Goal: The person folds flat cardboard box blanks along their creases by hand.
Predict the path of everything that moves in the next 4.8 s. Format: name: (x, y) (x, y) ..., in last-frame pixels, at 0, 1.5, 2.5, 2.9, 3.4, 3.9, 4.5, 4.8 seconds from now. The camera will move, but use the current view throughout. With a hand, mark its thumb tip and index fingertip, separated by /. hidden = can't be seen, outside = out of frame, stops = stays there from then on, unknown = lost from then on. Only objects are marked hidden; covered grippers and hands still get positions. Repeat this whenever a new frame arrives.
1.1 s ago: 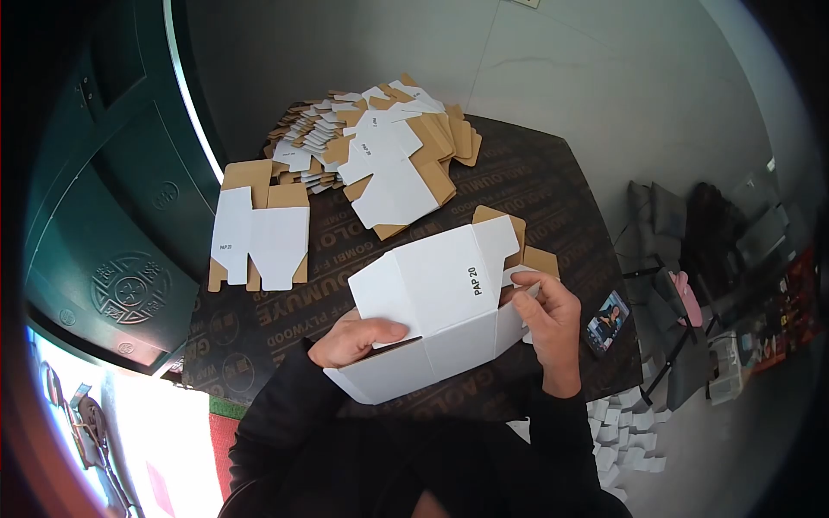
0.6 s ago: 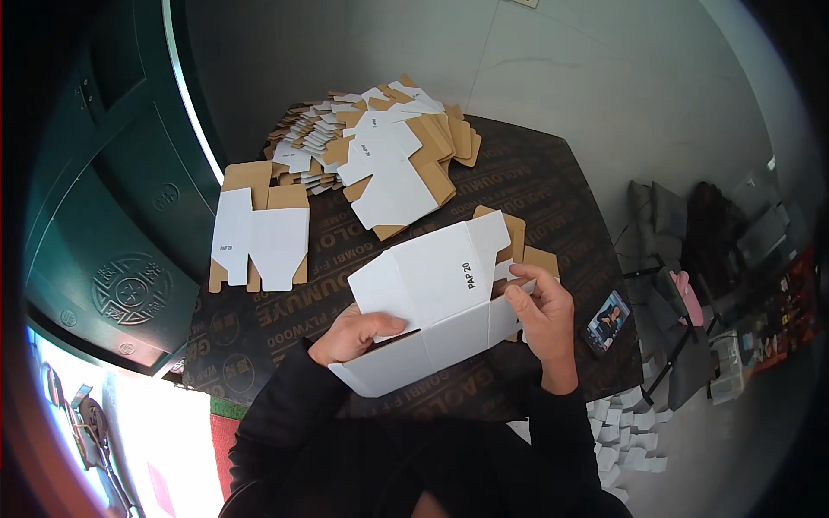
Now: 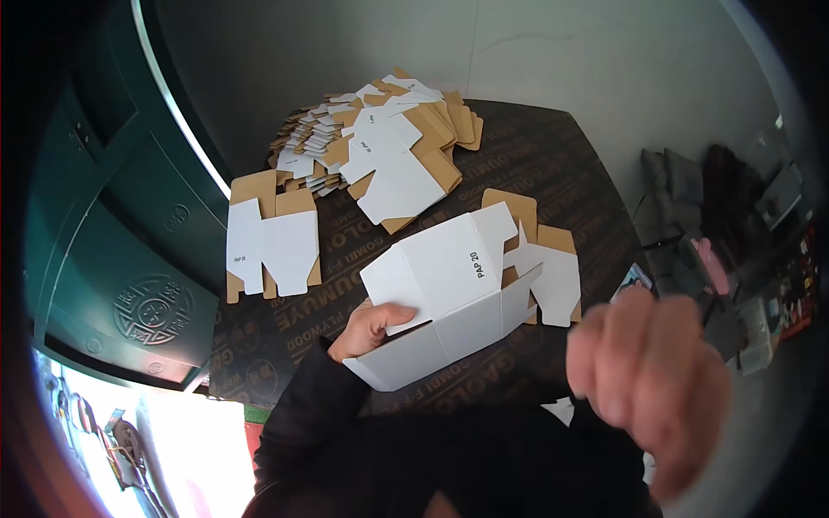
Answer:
white cardboard box blank marked PAP 20: (440, 295) (439, 292) (442, 291) (433, 282) (439, 268) (447, 269) (435, 272) (423, 274)
left hand: (416, 330)/(422, 311) (403, 321)/(410, 303) (402, 310)/(411, 292) (392, 302)/(405, 279) (412, 318)/(421, 275) (434, 344)/(462, 295) (439, 373)/(460, 307) (403, 332)/(436, 284)
right hand: (650, 472)/(649, 467) (666, 355)/(653, 342) (680, 410)/(688, 395) (561, 261)/(560, 262) (503, 244)/(510, 220) (502, 252)/(520, 214) (482, 269)/(511, 220) (473, 279)/(501, 242)

